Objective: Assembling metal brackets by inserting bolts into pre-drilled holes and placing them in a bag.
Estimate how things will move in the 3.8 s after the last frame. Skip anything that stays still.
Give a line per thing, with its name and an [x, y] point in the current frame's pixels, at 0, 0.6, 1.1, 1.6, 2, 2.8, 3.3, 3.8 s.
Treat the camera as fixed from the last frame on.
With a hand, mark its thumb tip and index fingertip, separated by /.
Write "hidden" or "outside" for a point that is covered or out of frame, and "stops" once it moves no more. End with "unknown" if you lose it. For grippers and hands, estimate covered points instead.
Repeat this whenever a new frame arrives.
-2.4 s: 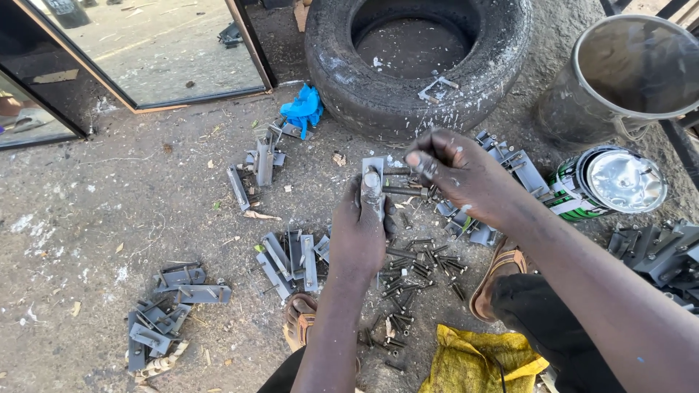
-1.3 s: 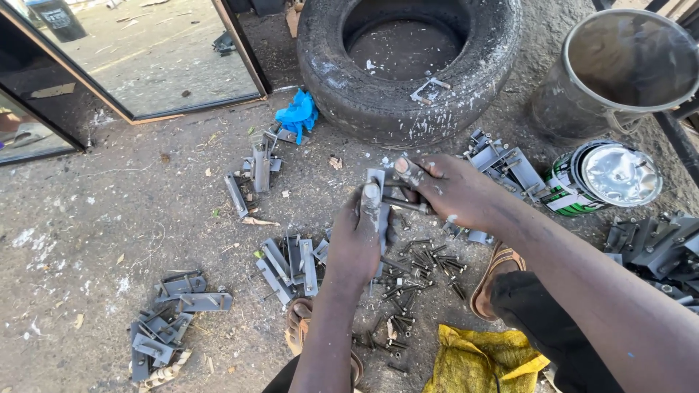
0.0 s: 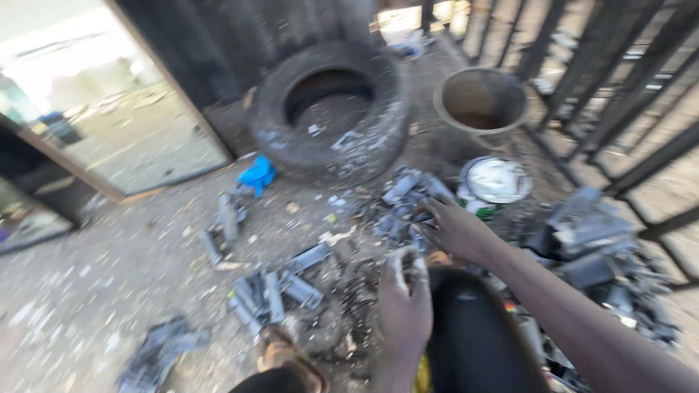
grey metal bracket pair with bolts: [303, 291] [303, 291] [303, 291] [302, 289] [301, 291] [303, 285] [291, 281] [299, 286]
left hand: [416, 263]/[413, 248] [303, 330]/[308, 332] [294, 286]/[283, 296] [295, 288]/[292, 295] [292, 286]/[291, 295] [295, 280]/[291, 287] [284, 270]/[290, 263] [304, 278]/[313, 284]
right hand: [416, 226]/[416, 216] [350, 290]/[354, 293] [357, 275]/[358, 275] [362, 352]/[367, 339] [367, 342]/[368, 335] [358, 369]/[357, 361] [359, 326]/[357, 334] [312, 272]/[306, 257]

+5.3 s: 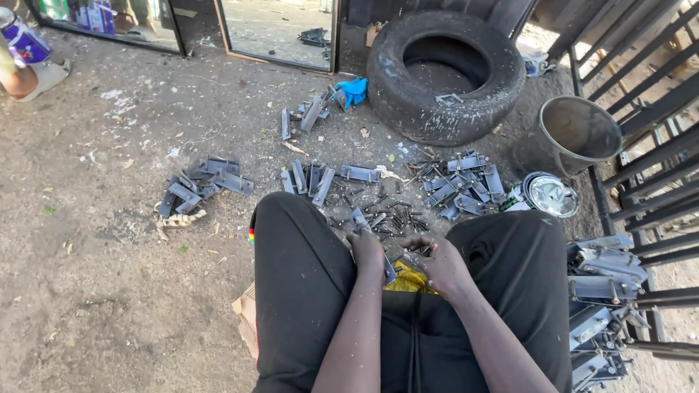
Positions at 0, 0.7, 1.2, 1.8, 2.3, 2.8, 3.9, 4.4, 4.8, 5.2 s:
grey metal bracket pair with bolts: [371, 245] [367, 235] [364, 234] [365, 244] [354, 240] [353, 241] [357, 239] [360, 239] [358, 238] [354, 174]
left hand: [359, 224]/[363, 235] [361, 222]/[354, 224] [340, 210]/[343, 201] [337, 215]/[356, 218] [342, 224]/[356, 235] [342, 222]/[352, 229] [341, 220]/[347, 225] [348, 217]/[363, 225] [344, 215]/[359, 224] [347, 153]/[354, 159]
right hand: [403, 256]/[404, 244] [398, 246]/[404, 248] [440, 222]/[434, 232] [410, 234]/[402, 229] [398, 253]/[393, 246] [397, 252]/[405, 244] [402, 243]/[409, 252] [397, 259]/[407, 237] [396, 245]/[402, 237] [392, 203]/[393, 207]

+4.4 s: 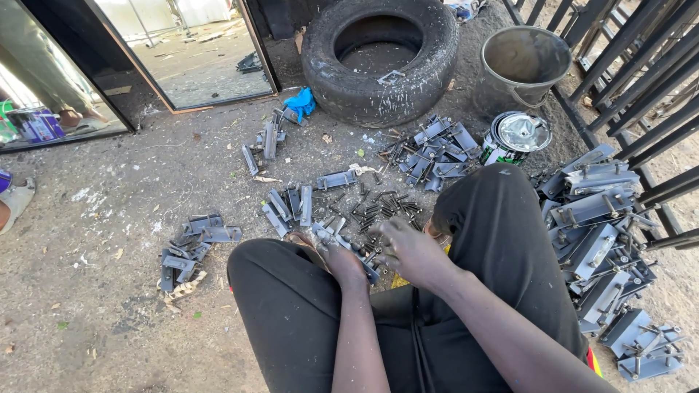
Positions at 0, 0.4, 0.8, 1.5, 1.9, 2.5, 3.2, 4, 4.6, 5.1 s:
grey metal bracket pair with bolts: [345, 250] [343, 250] [318, 191] [353, 279] [335, 188] [334, 132] [332, 130] [332, 135] [318, 122] [312, 116]
left hand: [326, 235]/[343, 236] [322, 234]/[339, 237] [303, 174]/[313, 175] [340, 265]/[347, 268] [309, 181]/[321, 184] [320, 128]/[333, 128] [320, 121]/[335, 122] [319, 123]/[337, 122] [311, 115]/[320, 120] [305, 106]/[312, 113]
right hand: [379, 262]/[381, 237] [372, 249]/[376, 239] [366, 202]/[370, 205] [368, 249]/[371, 252] [342, 122]/[340, 119] [337, 99]/[341, 92] [344, 103]/[344, 117] [338, 106]/[334, 113] [341, 104]/[344, 124] [324, 104]/[331, 121]

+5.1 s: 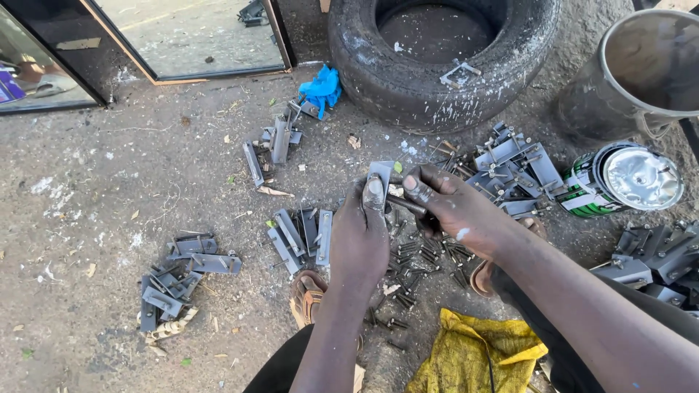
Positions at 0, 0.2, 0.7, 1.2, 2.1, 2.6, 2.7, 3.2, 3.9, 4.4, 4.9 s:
grey metal bracket pair with bolts: [379, 196] [385, 198] [389, 199] [369, 224] [363, 224] [379, 240] [390, 262] [383, 314] [372, 302] [365, 310] [429, 307]
yellow woven bag: [478, 354] [478, 354] [478, 354] [478, 354] [421, 323] [430, 311] [430, 314] [426, 302] [422, 302] [408, 316] [435, 318]
left hand: [372, 187]/[375, 181] [381, 187]/[381, 180] [381, 191]/[379, 188] [350, 195]/[366, 204] [337, 182]/[363, 196] [389, 200]/[392, 218] [413, 231]/[403, 247] [407, 291]/[384, 290] [387, 273]/[377, 273] [381, 279]/[366, 287] [449, 299]/[434, 293]
right hand: [401, 175]/[408, 203] [420, 175]/[432, 220] [420, 174]/[434, 217] [416, 194]/[421, 220] [404, 299]/[415, 285] [410, 336]/[417, 333] [405, 325]/[411, 322] [400, 313]/[400, 316] [427, 274]/[421, 276] [429, 290]/[424, 290] [413, 295]/[409, 294]

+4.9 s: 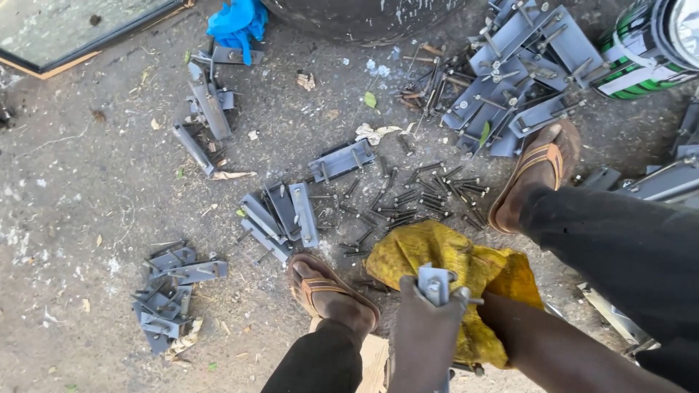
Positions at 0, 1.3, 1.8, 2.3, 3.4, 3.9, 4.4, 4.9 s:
grey metal bracket pair with bolts: [437, 311] [392, 259] [369, 296] [388, 277] [389, 312] outside outside outside
yellow woven bag: [453, 282] [456, 245] [455, 260] [468, 257] [454, 294] outside hidden outside
left hand: [462, 296]/[442, 287] [378, 233]/[357, 237] [365, 270]/[367, 279] [392, 259]/[377, 271] [373, 295]/[390, 293] outside/[382, 368] unknown
right hand: [424, 252]/[420, 250] [444, 208]/[441, 200] [509, 273]/[510, 271] [495, 303]/[497, 299] [425, 356]/[427, 330] outside/[471, 348] [483, 326]/[478, 312] [478, 288]/[461, 277]

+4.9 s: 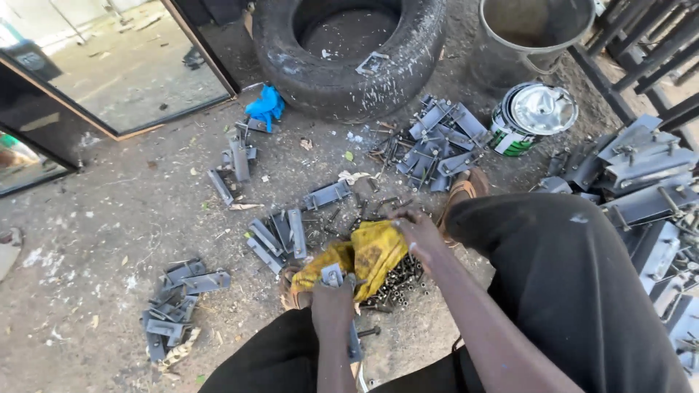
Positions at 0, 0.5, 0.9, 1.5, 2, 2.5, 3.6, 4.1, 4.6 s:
grey metal bracket pair with bolts: [343, 309] [317, 232] [314, 206] [277, 222] [291, 226] [302, 211] [316, 222] [318, 232] [322, 233]
yellow woven bag: [360, 260] [360, 212] [343, 174] [330, 177] stops
small steel hex nut: hidden hidden hidden hidden hidden hidden [319, 172] [310, 183] [325, 187]
left hand: [347, 277]/[340, 284] [333, 207]/[330, 208] [329, 175]/[322, 178] [281, 183]/[282, 187] [284, 186]/[287, 195] [277, 176]/[290, 176] [281, 201]/[280, 205] [286, 213]/[283, 219] [291, 205]/[283, 212]
right hand: [396, 221]/[389, 221] [403, 236]/[406, 236] [376, 201]/[378, 192] [372, 284]/[368, 276] [398, 306]/[384, 293] [372, 231]/[369, 243] [317, 174]/[308, 173] [314, 186]/[305, 185] [318, 172]/[330, 201]

